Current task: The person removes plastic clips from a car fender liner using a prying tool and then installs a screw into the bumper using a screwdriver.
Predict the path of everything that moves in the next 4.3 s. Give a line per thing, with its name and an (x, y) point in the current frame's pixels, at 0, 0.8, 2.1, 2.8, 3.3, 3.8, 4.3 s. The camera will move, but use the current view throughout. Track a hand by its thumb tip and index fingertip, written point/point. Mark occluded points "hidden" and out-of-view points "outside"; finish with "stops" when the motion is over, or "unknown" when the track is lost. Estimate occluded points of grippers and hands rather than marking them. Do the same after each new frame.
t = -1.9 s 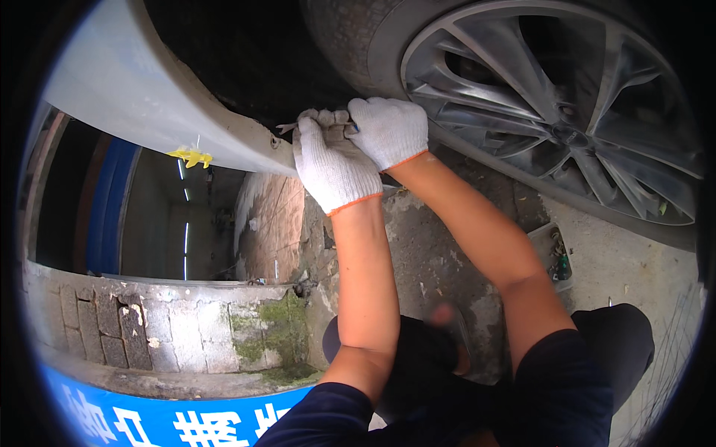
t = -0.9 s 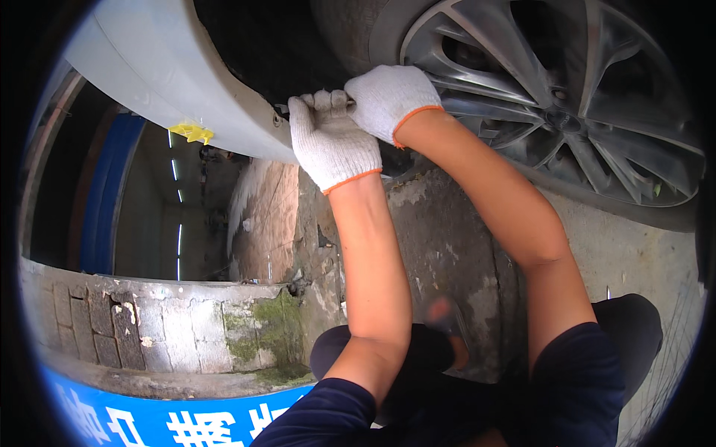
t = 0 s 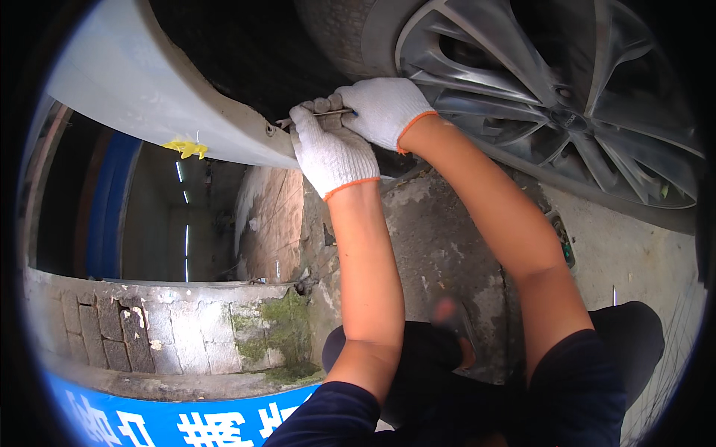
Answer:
blue-handled clip prying tool: (349, 112) (343, 104) (340, 106) (339, 120) (333, 110) (332, 114) (345, 111)
left hand: (290, 107)/(309, 106) (292, 106)/(315, 97) (284, 113)/(303, 110) (295, 108)/(307, 102) (280, 110)/(298, 101) (279, 117)/(296, 111) (286, 154)/(220, 170)
right hand: (349, 116)/(351, 108) (351, 101)/(359, 103) (343, 105)/(346, 102) unknown

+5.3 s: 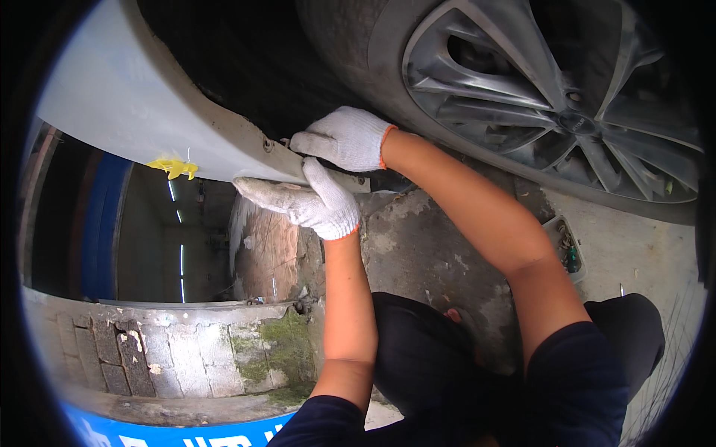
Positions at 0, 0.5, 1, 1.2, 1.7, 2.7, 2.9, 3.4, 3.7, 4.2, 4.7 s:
blue-handled clip prying tool: (333, 143) (331, 137) (339, 123) (341, 130) (352, 107) (386, 95) (382, 117) (356, 128) (388, 115) (390, 96) (382, 109)
left hand: (309, 157)/(237, 184) (312, 160)/(241, 185) (310, 155)/(240, 183) (313, 155)/(243, 183) (319, 147)/(246, 181) (390, 58)/(417, 77) (398, 77)/(416, 103) (371, 124)/(383, 102) (376, 107)/(392, 99) (379, 62)/(410, 85) (389, 75)/(398, 91)
right hand: (300, 145)/(295, 150) (290, 149)/(299, 146) (302, 136)/(323, 137) (297, 139)/(331, 137) (309, 124)/(337, 117) (311, 149)/(320, 133) (298, 158)/(315, 138) (316, 140)/(321, 136) (306, 150)/(312, 140) (263, 187)/(312, 143) (262, 186)/(311, 140)

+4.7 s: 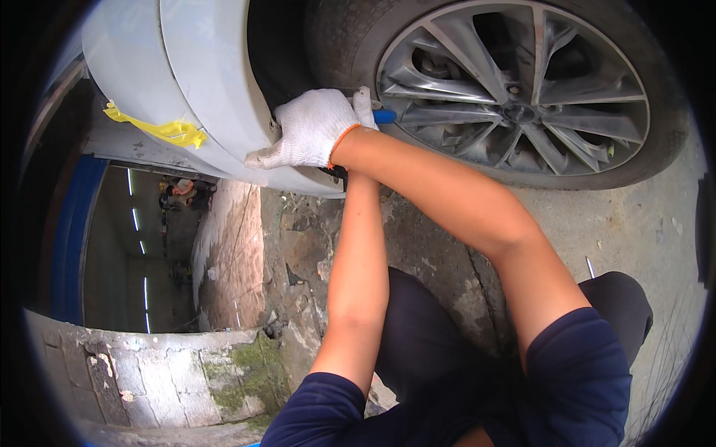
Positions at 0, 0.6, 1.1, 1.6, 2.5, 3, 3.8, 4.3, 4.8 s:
blue-handled clip prying tool: (354, 116) (372, 108) (371, 117) (368, 113) (350, 111) (365, 114) (355, 112) hidden hidden
left hand: (361, 86)/(368, 102) (348, 76)/(389, 99) (351, 80)/(391, 106) (349, 80)/(384, 102) (390, 92)/(402, 113) (367, 87)/(383, 118) (360, 86)/(376, 110) (370, 77)/(387, 110) (382, 91)/(394, 108)
right hand: (253, 171)/(294, 138) (251, 168)/(288, 137) (249, 168)/(288, 134) (253, 162)/(298, 125) (332, 121)/(334, 123) (253, 162)/(290, 132) (254, 175)/(299, 136) (257, 169)/(292, 132) (263, 161)/(292, 124)

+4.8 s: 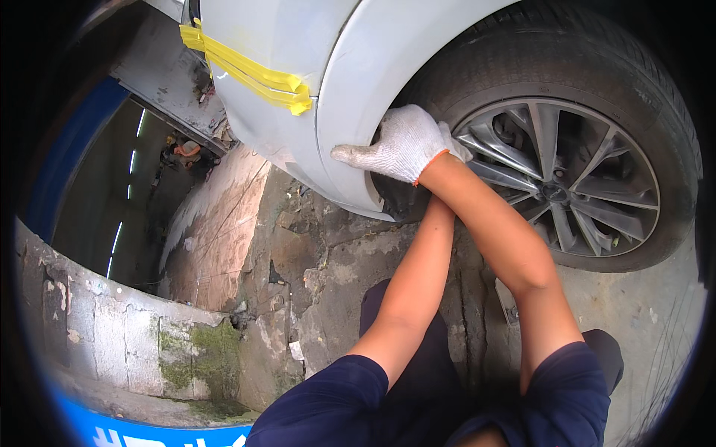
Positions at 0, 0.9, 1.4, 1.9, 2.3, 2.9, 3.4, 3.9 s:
left hand: (442, 132)/(445, 150) (383, 170)/(389, 170) (394, 161)/(402, 152) (379, 154)/(390, 138) (394, 154)/(401, 141) (406, 142)/(412, 134) (393, 146)/(397, 143) (395, 143)/(400, 144)
right hand: (334, 156)/(363, 131) (367, 139)/(368, 145) (372, 140)/(370, 135) (354, 160)/(370, 133) (311, 141)/(358, 127) (328, 140)/(362, 120) (320, 149)/(360, 135) (321, 150)/(354, 139)

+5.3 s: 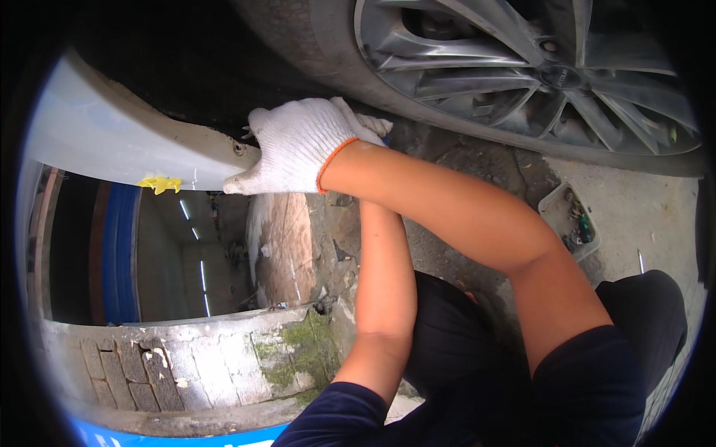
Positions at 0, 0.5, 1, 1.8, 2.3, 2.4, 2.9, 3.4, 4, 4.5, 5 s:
blue-handled clip prying tool: hidden hidden hidden hidden hidden hidden hidden hidden (495, 182) (495, 182) (475, 175)
left hand: (340, 107)/(363, 113) (330, 110)/(365, 120) (330, 104)/(356, 114) (326, 102)/(349, 110) (323, 102)/(348, 116) (324, 101)/(348, 113) (366, 95)/(380, 97) (351, 188)/(357, 203) (304, 190)/(314, 186) (310, 189)/(319, 190) (365, 176)/(369, 189)
right hand: (234, 192)/(270, 139) (239, 193)/(273, 145) (245, 194)/(272, 149) (236, 191)/(271, 136) (238, 189)/(268, 139) (240, 189)/(267, 141) (278, 173)/(307, 112) (428, 212)/(439, 207) (346, 182)/(342, 142) (364, 149)/(359, 134) (488, 192)/(486, 188)

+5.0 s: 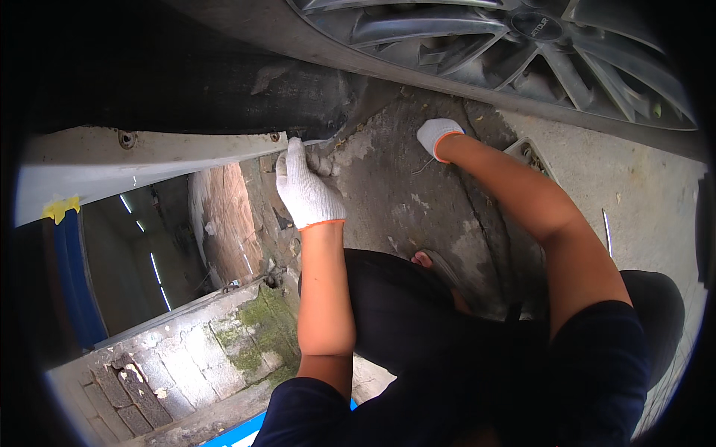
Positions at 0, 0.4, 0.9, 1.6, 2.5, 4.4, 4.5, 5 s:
blue-handled clip prying tool: (424, 130) (404, 124) (380, 118) (382, 89) (348, 134) (326, 101) (326, 99) (327, 91)
left hand: (294, 140)/(300, 155) (294, 137)/(299, 155) (289, 138)/(299, 150) (337, 139)/(336, 151) (297, 111)/(324, 107) (277, 109)/(300, 111) (277, 110)/(299, 112) (243, 172)/(258, 152)
right hand: (434, 145)/(432, 142) (447, 144)/(445, 142) (395, 141)/(395, 137) (399, 123)/(361, 119) (352, 145)/(371, 146) (330, 104)/(342, 96) (329, 104)/(342, 96) (321, 99)/(339, 95)

